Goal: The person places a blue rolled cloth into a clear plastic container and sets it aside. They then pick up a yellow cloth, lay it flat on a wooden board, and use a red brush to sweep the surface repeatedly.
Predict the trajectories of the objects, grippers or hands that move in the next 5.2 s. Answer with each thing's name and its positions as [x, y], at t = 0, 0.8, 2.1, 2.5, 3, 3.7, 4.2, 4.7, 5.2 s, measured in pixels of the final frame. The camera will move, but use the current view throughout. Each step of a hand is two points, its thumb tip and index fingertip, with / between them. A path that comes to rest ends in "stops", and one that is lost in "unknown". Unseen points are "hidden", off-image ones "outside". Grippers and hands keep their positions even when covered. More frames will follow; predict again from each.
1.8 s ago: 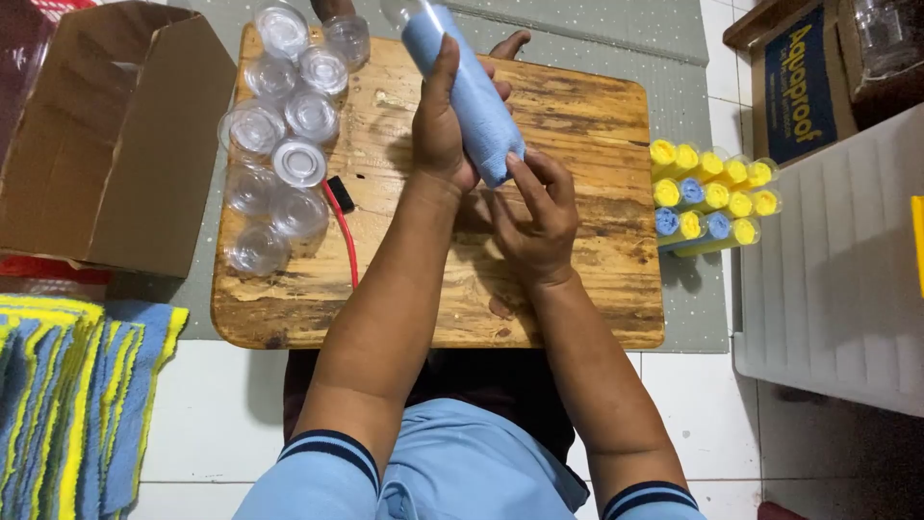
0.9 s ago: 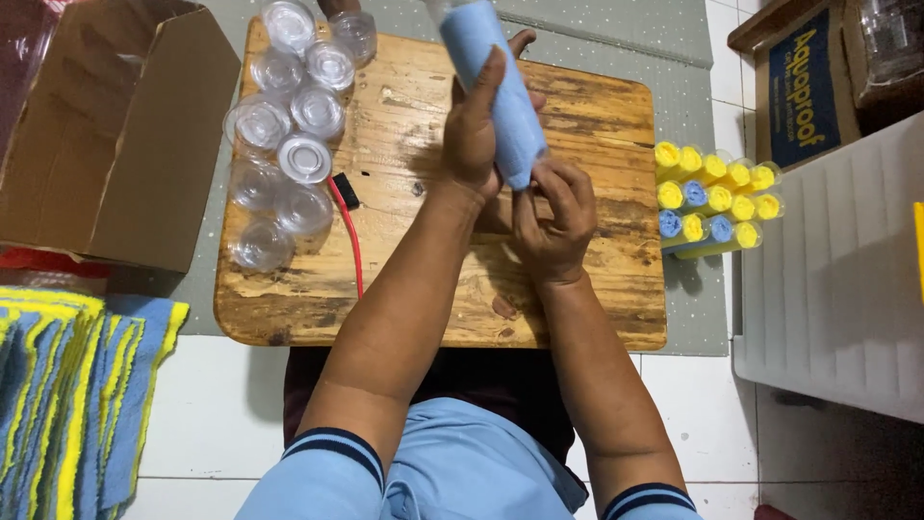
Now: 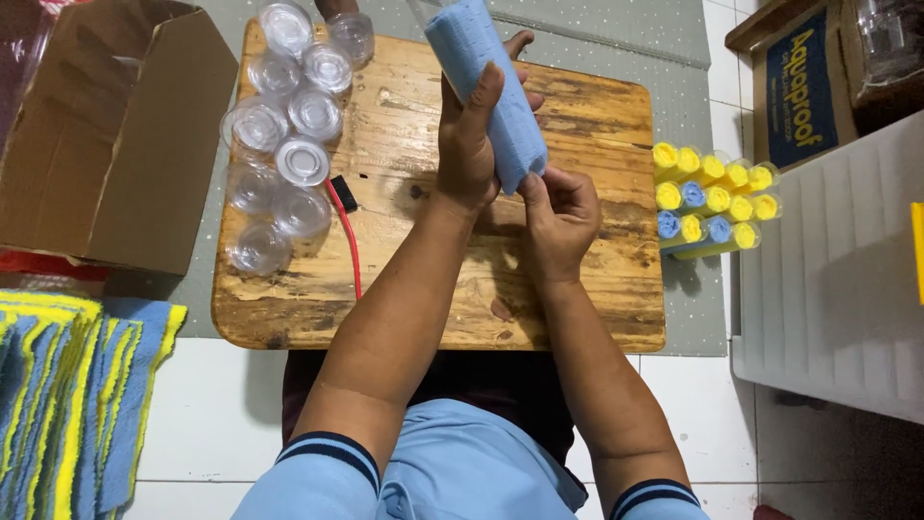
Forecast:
clear plastic tube container: [481, 84] [507, 91] [548, 103] [548, 101] [552, 101] [539, 112] [525, 106] [524, 101] [516, 134]
rolled blue cloth: [488, 95] [509, 98] [548, 103] [548, 101] [552, 102] [539, 115] [525, 109] [524, 104] [515, 137]
left hand: [495, 79]/[490, 40] [510, 80]/[523, 38] [551, 112]/[565, 90] [555, 115]/[565, 89] [560, 121]/[570, 79] [547, 165]/[556, 113] [541, 139]/[550, 96] [526, 123]/[537, 65] [515, 85]/[482, 13]
right hand: [529, 182]/[540, 177] [523, 191]/[535, 192] [532, 181]/[578, 150] [532, 181]/[577, 153] [538, 180]/[578, 156] [523, 195]/[561, 163] [512, 194]/[547, 161] [520, 195]/[549, 161] [537, 219]/[550, 193]

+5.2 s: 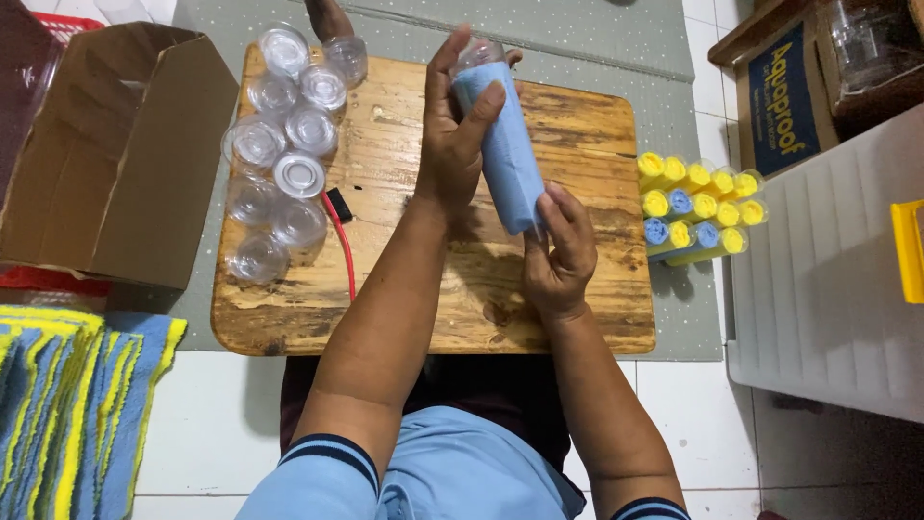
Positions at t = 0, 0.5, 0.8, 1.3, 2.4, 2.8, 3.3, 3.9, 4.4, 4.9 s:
clear plastic tube container: [504, 144] [501, 150] [510, 160] [528, 162] [516, 173] [523, 178] [506, 191] stops
rolled blue cloth: [504, 147] [501, 153] [510, 163] [531, 158] [518, 170] [526, 175] [512, 186] stops
clear round plastic lid: [256, 259] [256, 259] [256, 259] [256, 259] [256, 259] [256, 259] [256, 259] [244, 249] [232, 256] [355, 292]
left hand: [499, 97]/[465, 32] [501, 102]/[476, 64] [505, 108]/[466, 56] [556, 204]/[541, 122] [539, 215]/[527, 137] [517, 232]/[510, 113] [298, 275]/[199, 220] [280, 270]/[239, 224] [295, 269]/[234, 223] [343, 304]/[341, 275]
right hand: [528, 225]/[538, 198] [531, 228]/[537, 197] [554, 220]/[556, 187] [569, 152]/[555, 119] [506, 198]/[514, 144] [514, 191]/[519, 138] [339, 289]/[329, 281] [261, 258]/[269, 256] [254, 245]/[258, 250] [384, 282]/[371, 285]

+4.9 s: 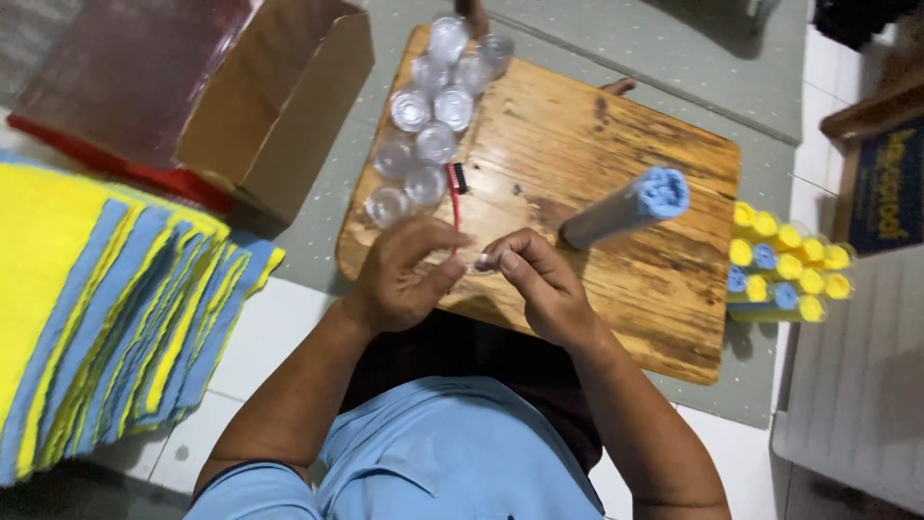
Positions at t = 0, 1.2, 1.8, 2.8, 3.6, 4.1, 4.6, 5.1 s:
clear plastic tube container: [624, 209] [643, 205] [640, 206] [645, 215] [677, 233] outside [856, 381] [832, 349]
rolled blue cloth: [631, 207] [647, 201] [643, 201] [646, 213] [682, 232] outside [860, 381] [838, 350]
clear round plastic lid: [474, 261] [665, 199] [661, 200] [662, 209] [716, 237] outside [891, 382] [856, 350]
left hand: [468, 268]/[472, 241] [632, 205]/[655, 163] [627, 205]/[650, 158] [659, 206]/[679, 179] [678, 242]/[695, 188] [923, 349]/outside [819, 382]/[836, 354] [756, 366]/[783, 337]
right hand: [504, 259]/[488, 259] [636, 227]/[675, 179] [645, 221]/[665, 181] [618, 235]/[677, 189] [647, 254]/[701, 216] [897, 343]/outside [825, 388]/[878, 373] [801, 353]/[850, 345]

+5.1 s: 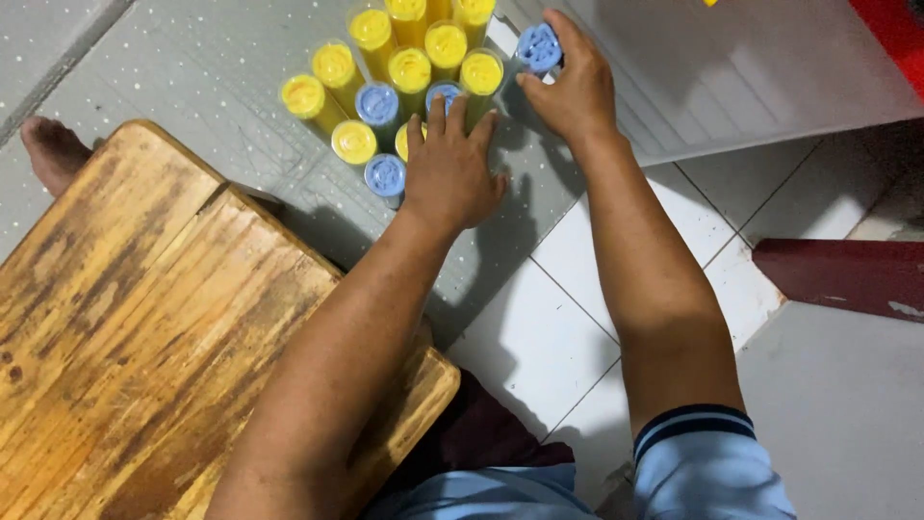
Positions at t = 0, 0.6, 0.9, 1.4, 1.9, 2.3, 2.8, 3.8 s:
clear plastic tube container: [534, 55] [521, 42] [524, 43] [505, 40] [508, 50] [223, 28] stops
rolled blue cloth: [539, 49] [524, 36] [529, 35] [509, 33] [512, 43] [224, 11] stops
clear round plastic lid: [540, 46] [526, 33] [530, 32] [510, 30] [513, 40] [225, 3] stops
left hand: [499, 176]/[486, 109] [502, 179]/[484, 113] [503, 181]/[481, 115] [499, 182]/[478, 117] [499, 181]/[480, 117] [511, 156]/[500, 118] outside/[97, 505] outside
right hand: [530, 79]/[549, 13] [525, 70]/outside [527, 84]/[545, 5] [511, 99]/[519, 60] [507, 107]/[520, 69] [518, 201]/[530, 176] [223, 454]/[180, 453] outside

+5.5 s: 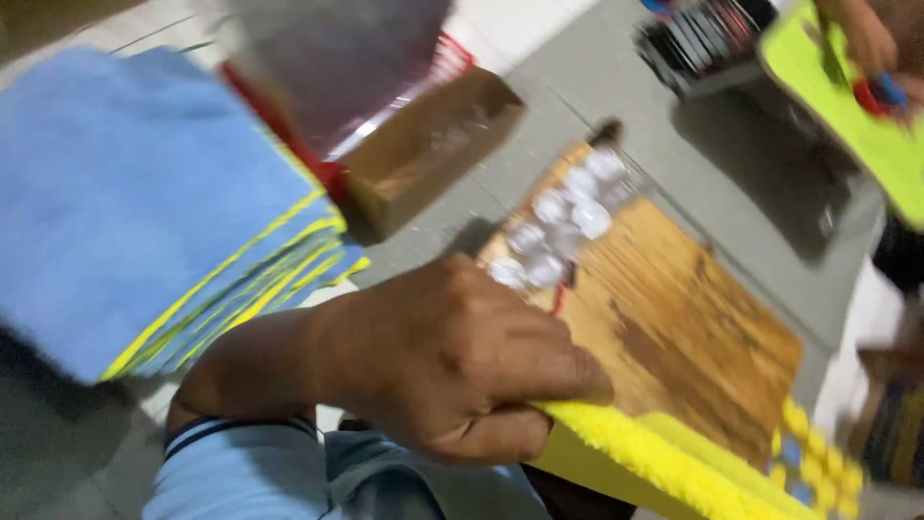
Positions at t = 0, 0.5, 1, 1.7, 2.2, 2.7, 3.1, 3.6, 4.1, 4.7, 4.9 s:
yellow cloth: [671, 469] [799, 392] [705, 310] [734, 296] [734, 296] [734, 296] [734, 296] [734, 296] [734, 296] [743, 304] [743, 309]
red brush: [562, 293] [562, 293] [562, 293] [562, 293] [578, 244] [642, 314] [696, 372] [616, 341] [783, 469] [688, 380] [654, 458]
left hand: [543, 422]/[593, 388] [741, 250]/[727, 246] [676, 183]/[671, 183] [632, 282]/[633, 267] [567, 300]/[562, 297] [607, 367]/[613, 359] [630, 416]/[627, 405] [599, 369]/[602, 338] [602, 356]/[600, 328] [620, 343]/[622, 335] [624, 339]/[626, 335]

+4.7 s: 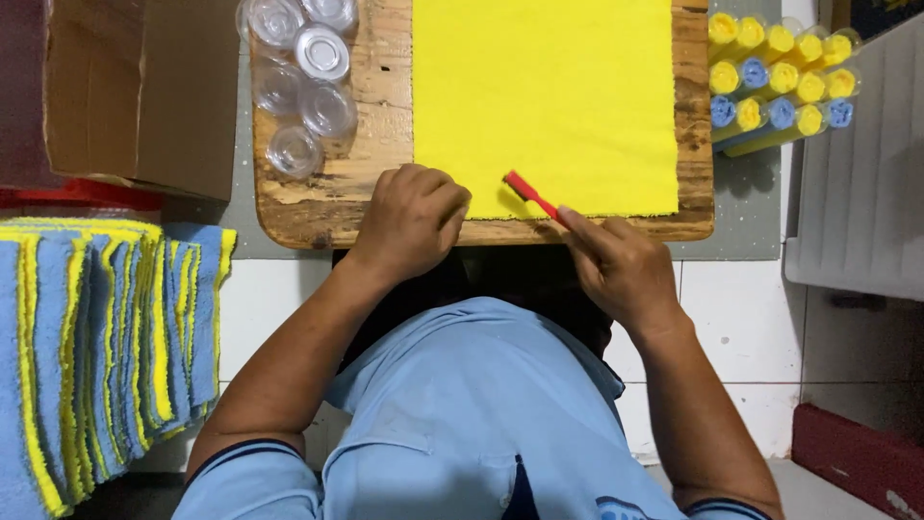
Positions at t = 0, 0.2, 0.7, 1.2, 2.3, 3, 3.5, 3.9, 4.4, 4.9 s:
red brush: [543, 204] [548, 297] [631, 163] outside [452, 201] [689, 206] [475, 202] [697, 208] [469, 191] [686, 188]
left hand: [461, 212]/[460, 203] [462, 206]/[462, 201] [476, 168]/[479, 161] outside [450, 237]/[435, 198] [458, 253]/[439, 197] [457, 250]/[438, 200] [456, 256]/[436, 196] stops
right hand: [570, 238]/[559, 218] [591, 302]/[575, 286] [631, 189]/[639, 167] [657, 1]/outside [501, 239]/[475, 212] [681, 257]/[685, 220] [515, 243]/[490, 211] [697, 257]/[698, 222] [512, 230]/[489, 196] [680, 235]/[683, 196]

